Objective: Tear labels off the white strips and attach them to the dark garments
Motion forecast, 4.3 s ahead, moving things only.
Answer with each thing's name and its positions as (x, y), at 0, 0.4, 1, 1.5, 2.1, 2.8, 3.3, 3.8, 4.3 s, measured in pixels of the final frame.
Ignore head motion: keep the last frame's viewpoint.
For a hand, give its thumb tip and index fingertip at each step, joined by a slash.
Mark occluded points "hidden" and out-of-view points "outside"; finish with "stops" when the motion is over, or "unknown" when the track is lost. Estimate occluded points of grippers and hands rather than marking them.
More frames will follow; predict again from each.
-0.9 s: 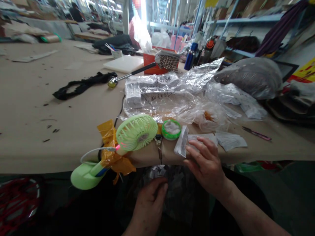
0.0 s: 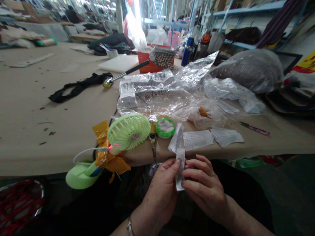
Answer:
white care label bunch: (180, 169) (182, 179) (189, 185) (191, 189) (191, 185) (177, 183) (182, 208) (180, 207) (169, 202)
left hand: (183, 160)/(187, 162) (186, 166)/(188, 169) (198, 170)/(197, 173) (197, 173)/(195, 178) (195, 175)/(196, 177) (183, 176)/(184, 181) (188, 188)/(195, 194) (186, 191)/(191, 198) (174, 184)/(180, 192)
right hand: (189, 184)/(184, 186) (199, 153)/(194, 148) (196, 189)/(192, 193) (225, 154)/(225, 142) (206, 192)/(201, 193) (183, 206)/(176, 207) (197, 203)/(179, 183) (183, 194)/(174, 182) (178, 182)/(173, 169)

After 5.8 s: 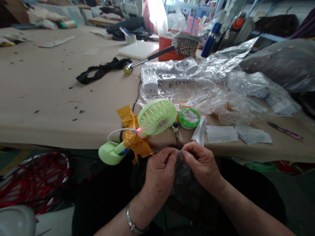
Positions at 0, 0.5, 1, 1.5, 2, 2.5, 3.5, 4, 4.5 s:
white care label bunch: (179, 159) (177, 169) hidden hidden hidden hidden hidden hidden hidden
white care label bunch: hidden hidden (202, 137) (206, 159) (201, 167) (208, 170) (212, 174) (208, 173) (208, 170)
left hand: (177, 154)/(181, 157) (177, 160)/(180, 163) (182, 165)/(184, 165) (209, 152)/(211, 155) (204, 158)/(206, 161) (218, 160)/(218, 163) (220, 164)/(219, 168) (219, 165)/(219, 167) (217, 164)/(220, 169)
right hand: (183, 153)/(183, 157) (192, 163)/(190, 162) (205, 148)/(202, 143) (214, 173)/(210, 176) (221, 146)/(217, 143) (213, 177)/(210, 180) (258, 150)/(255, 146) (215, 188)/(208, 187) (214, 187)/(207, 184)

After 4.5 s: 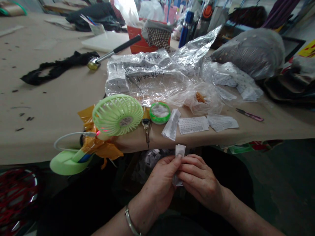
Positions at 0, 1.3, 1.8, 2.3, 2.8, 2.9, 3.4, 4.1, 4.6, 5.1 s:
white care label bunch: (178, 164) (183, 211) (177, 218) (176, 225) (170, 214) (167, 210) (151, 171) (149, 158) (148, 157) (147, 173)
left hand: (186, 157)/(190, 161) (194, 194)/(199, 200) (188, 200)/(190, 213) (189, 206)/(191, 220) (180, 195)/(183, 218) (177, 193)/(179, 215) (155, 173)/(160, 173) (145, 155)/(150, 157) (144, 152)/(150, 155) (145, 161)/(151, 163)
right hand: (184, 179)/(177, 178) (191, 195)/(180, 187) (185, 195)/(174, 180) (185, 201)/(174, 192) (176, 191)/(175, 190) (170, 188)/(172, 190) (156, 168)/(159, 173) (153, 152)/(154, 156) (154, 149)/(154, 152) (164, 157)/(164, 159)

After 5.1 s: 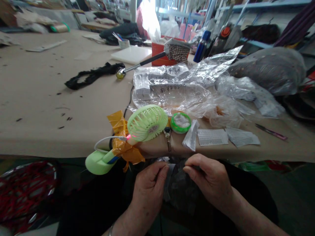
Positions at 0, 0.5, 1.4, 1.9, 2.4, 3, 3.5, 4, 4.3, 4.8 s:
white care label bunch: hidden (195, 142) (194, 172) (206, 175) (202, 175) (205, 180) (206, 178) (206, 178) (208, 187) (210, 199)
left hand: (167, 168)/(171, 171) (180, 171)/(183, 173) (198, 163)/(199, 164) (213, 162)/(216, 165) (209, 164)/(206, 166) (212, 168)/(211, 171) (215, 169)/(213, 171) (214, 170)/(214, 173) (213, 173)/(218, 181) (219, 186)/(223, 202)
right hand: (187, 167)/(187, 168) (200, 151)/(195, 149) (213, 150)/(208, 148) (211, 181)/(207, 185) (232, 160)/(233, 146) (252, 153)/(249, 149) (213, 193)/(207, 193) (213, 197)/(207, 193) (216, 175)/(213, 171) (217, 191)/(201, 171)

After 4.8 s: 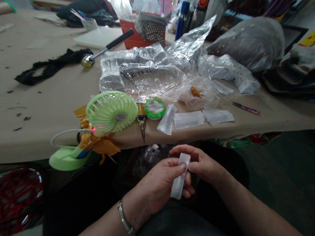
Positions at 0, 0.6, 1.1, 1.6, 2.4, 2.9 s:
white care label bunch: (180, 176) (175, 175) (171, 175) (164, 161) (144, 153) (145, 151)
left hand: (189, 164)/(192, 177) (186, 163)/(187, 174) (181, 162)/(183, 169) (170, 157)/(174, 166) (141, 151)/(147, 153) (141, 148)/(147, 151)
right hand: (186, 168)/(175, 153) (181, 165)/(175, 152) (180, 165)/(176, 150) (167, 154)/(170, 158) (149, 147)/(149, 149) (149, 145)/(148, 147)

